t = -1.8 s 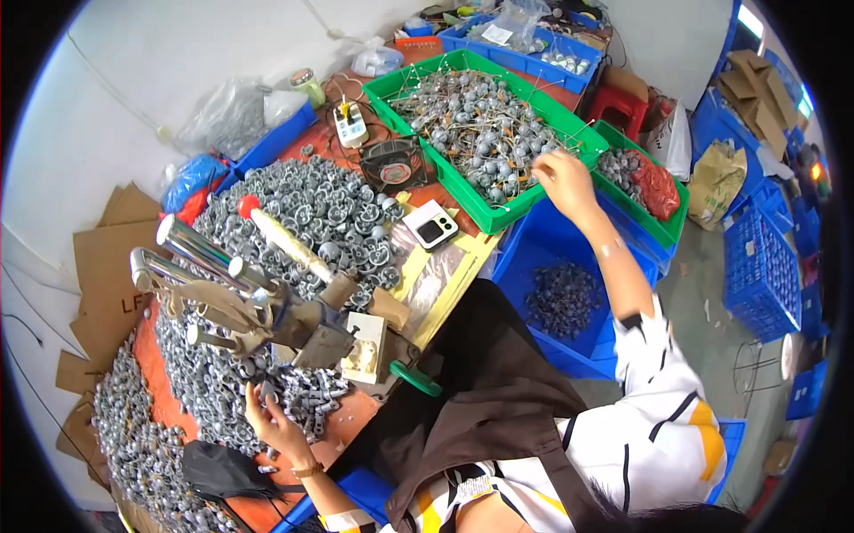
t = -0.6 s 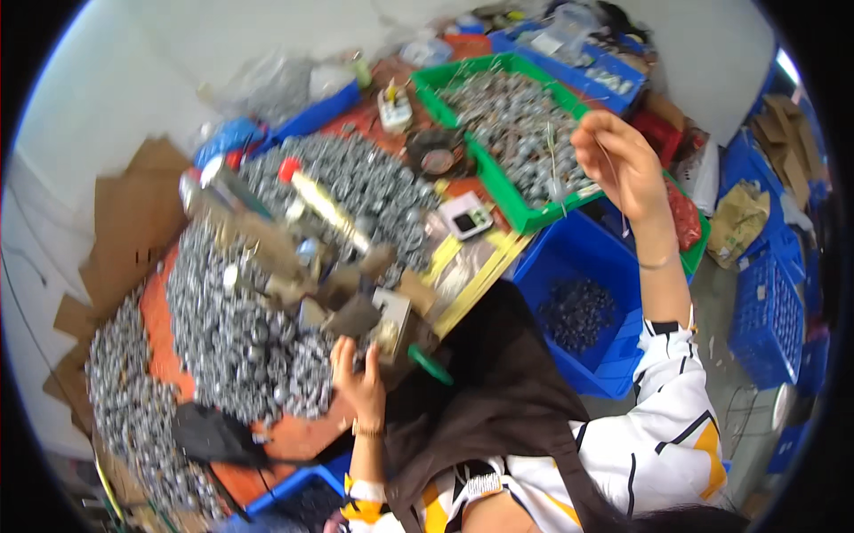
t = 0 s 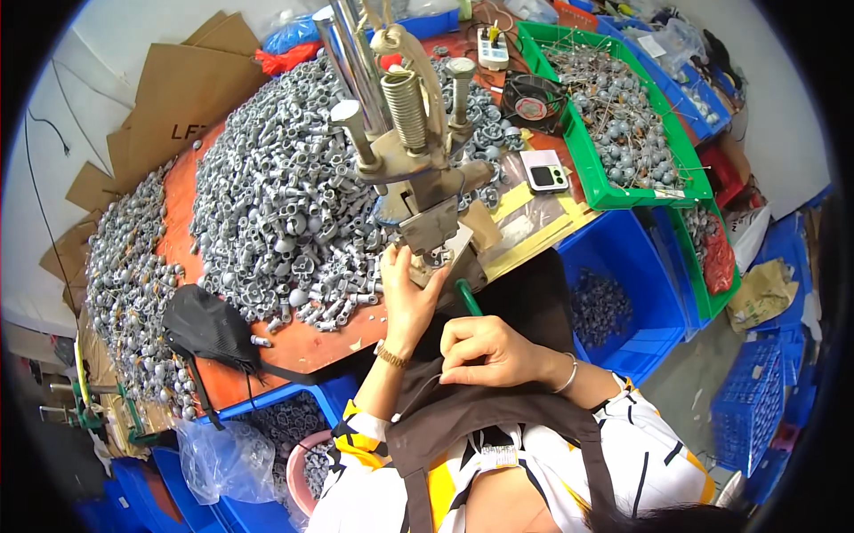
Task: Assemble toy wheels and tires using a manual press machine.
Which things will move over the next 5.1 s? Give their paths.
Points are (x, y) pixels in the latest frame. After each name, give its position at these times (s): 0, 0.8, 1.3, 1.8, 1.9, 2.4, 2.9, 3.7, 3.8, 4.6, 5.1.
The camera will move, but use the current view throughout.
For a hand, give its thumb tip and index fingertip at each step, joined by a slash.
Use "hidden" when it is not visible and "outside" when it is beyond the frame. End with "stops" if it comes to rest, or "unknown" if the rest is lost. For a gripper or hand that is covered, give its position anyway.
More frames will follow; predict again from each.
press lever with red ball knob: (391, 64) (391, 64) (391, 64) (391, 64) (391, 64) (391, 64) (429, 73) (519, 104) (580, 189) (435, 98) (435, 98)
gray ball on thin wire: (424, 388) (426, 318) (423, 303) (454, 342) (458, 339) (458, 307) (444, 268) (444, 272) (445, 272) (448, 300) hidden
gray plastic sleeve: hidden (365, 295) (396, 292) (429, 311) (435, 300) (445, 294) (431, 263) (432, 261) (434, 260) (448, 289) hidden
gray plastic wheel cap: (430, 261) (440, 258) (440, 258) (440, 258) (440, 258) (440, 258) (440, 258) (440, 258) (440, 258) (451, 277) hidden
left hand: (442, 272)/(425, 251) (380, 292)/(370, 283) (401, 303)/(389, 282) (425, 320)/(430, 308) (358, 311)/(357, 299) (415, 323)/(373, 313) (430, 272)/(422, 260) (432, 275)/(428, 264) (433, 275)/(429, 264) (311, 279)/(310, 262) (356, 278)/(351, 274)
right hand: (447, 378)/(453, 371) (438, 318)/(438, 324) (429, 309)/(444, 314) (440, 286)/(429, 303) (446, 281)/(440, 288) (451, 287)/(452, 285) (446, 274)/(453, 270) (494, 138)/(498, 97) (529, 201)/(529, 170) (467, 286)/(476, 286) (646, 193)/(646, 197)

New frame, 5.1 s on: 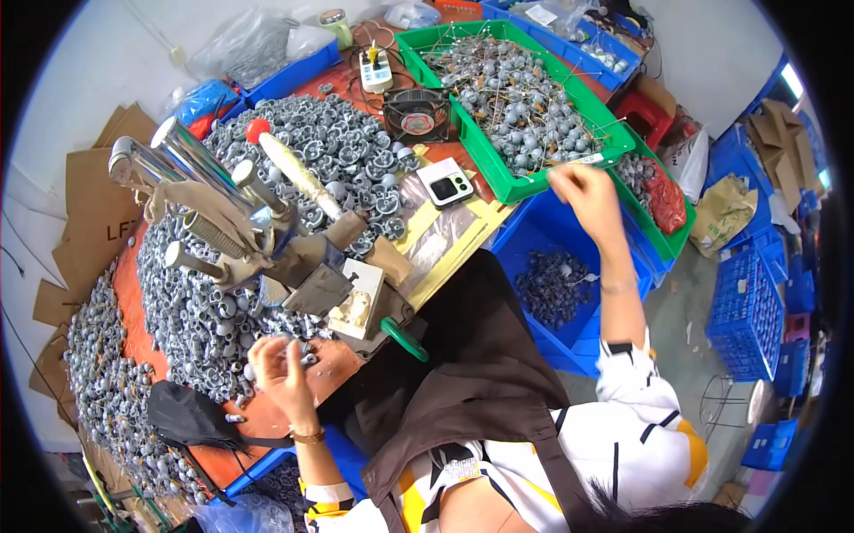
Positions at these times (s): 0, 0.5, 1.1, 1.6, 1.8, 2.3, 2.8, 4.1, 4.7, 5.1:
press lever with red ball knob: (294, 169) (294, 169) (294, 169) (294, 169) (294, 169) (294, 169) (294, 169) hidden hidden (282, 109)
gray ball on thin wire: hidden (499, 83) (544, 67) (443, 376) (372, 376) (357, 362) (358, 356) (393, 348) (370, 319) (369, 317)
gray plastic sleeve: hidden hidden hidden hidden hidden (313, 363) (323, 341) (355, 324) (349, 314) (352, 307)
gray plastic wheel cap: (296, 350) (332, 327) (343, 316) (351, 308) stops
left hand: (294, 343)/(288, 341) (352, 329)/(334, 318) (372, 307)/(344, 306) (310, 348)/(293, 339) (313, 343)/(294, 332) (320, 349)/(309, 332) (329, 358)/(315, 348) (363, 336)/(349, 324) (358, 320)/(346, 309) (362, 318)/(353, 311)
right hand: (554, 173)/(556, 177) (511, 51)/(502, 55) (563, 32)/(547, 25) (497, 294)/(489, 313) (399, 385)/(402, 397) (368, 358)/(380, 359) (368, 356)/(384, 357) (371, 323)/(369, 306) (385, 266)/(376, 257) (295, 144)/(283, 128)

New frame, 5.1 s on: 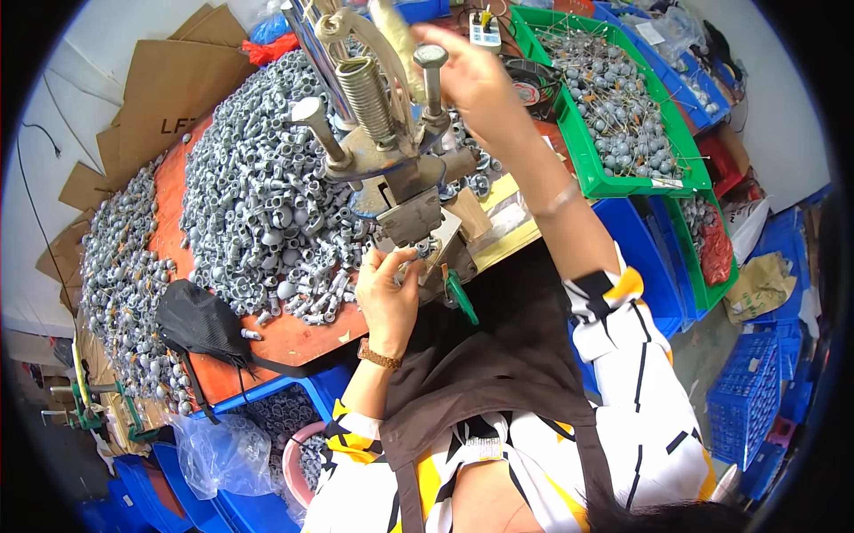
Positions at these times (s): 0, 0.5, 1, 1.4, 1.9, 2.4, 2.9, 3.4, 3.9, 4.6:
press lever with red ball knob: (398, 33) (570, 231) (565, 188) (529, 271) (472, 174) (414, 94) stops
gray ball on thin wire: (430, 264) (429, 260) (429, 263) (429, 266) (429, 268) (618, 276) hidden hidden hidden hidden
gray plastic sleeve: (415, 249) (417, 249) (417, 252) (417, 255) (418, 258) (617, 271) hidden hidden hidden hidden
gray plastic wheel cap: (424, 247) (424, 247) (423, 248) (422, 250) (420, 252) (621, 260) hidden hidden hidden hidden
gray ball on thin wire: hidden hidden hidden hidden hidden hidden hidden hidden (628, 95) (650, 111)
gray plastic wheel cap: hidden hidden hidden hidden hidden hidden (326, 312) (317, 318) (405, 258) (412, 252)
left hand: (421, 263)/(415, 253) (420, 264)/(416, 255) (422, 260)/(418, 253) (419, 269)/(413, 258) (323, 313)/(308, 299) (290, 291)/(274, 281) (321, 316)/(318, 304) (333, 310)/(322, 295) (408, 270)/(397, 249) (420, 261)/(405, 253)
right hand: (420, 64)/(404, 47) (494, 194)/(515, 214) (478, 162)/(509, 187) (484, 284)/(510, 273) (436, 275)/(447, 266) (636, 272)/(641, 276) (616, 114)/(620, 114) (595, 106)/(602, 108) (635, 71)/(631, 77) (660, 80)/(654, 86)

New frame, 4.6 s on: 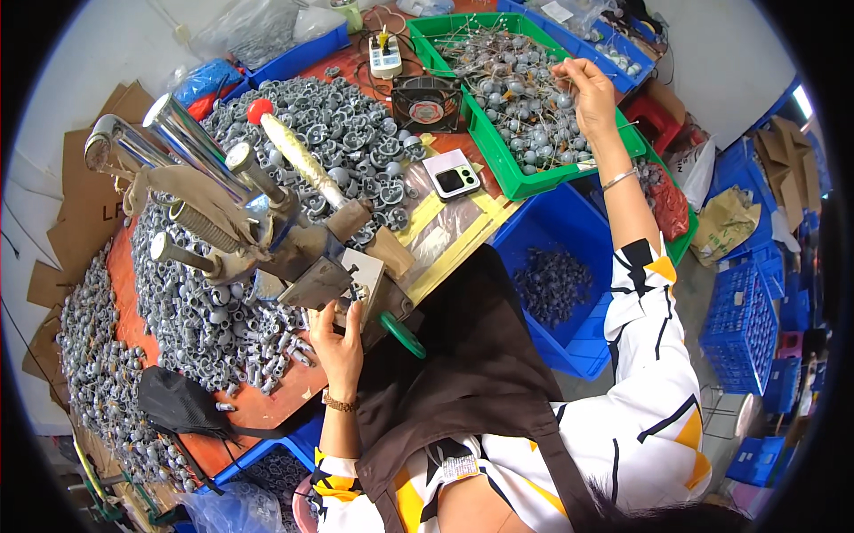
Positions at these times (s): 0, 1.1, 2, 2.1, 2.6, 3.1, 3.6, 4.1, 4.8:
gray ball on thin wire: (563, 96) (561, 86) (530, 175) (523, 193) (462, 327) (339, 356) (342, 355) (349, 355) (375, 355)
gray plastic sleeve: hidden hidden hidden hidden hidden (306, 346) (309, 354) (333, 365) (355, 342)
left hand: (358, 307)/(343, 302) (348, 331)/(331, 312) (338, 363)/(330, 351) (334, 364)/(328, 351) (315, 339)/(297, 328) (317, 351)/(299, 339) (316, 361)/(298, 347) (347, 375)/(327, 348) (245, 384)/(243, 360)
right hand: (569, 62)/(563, 70) (566, 64)/(563, 78) (594, 17)/(588, 8) (609, 14)/(604, 13) (656, 239)/(632, 242) (356, 362)/(374, 367) (357, 362)/(374, 364) (349, 363)/(356, 365) (356, 339)/(348, 336)

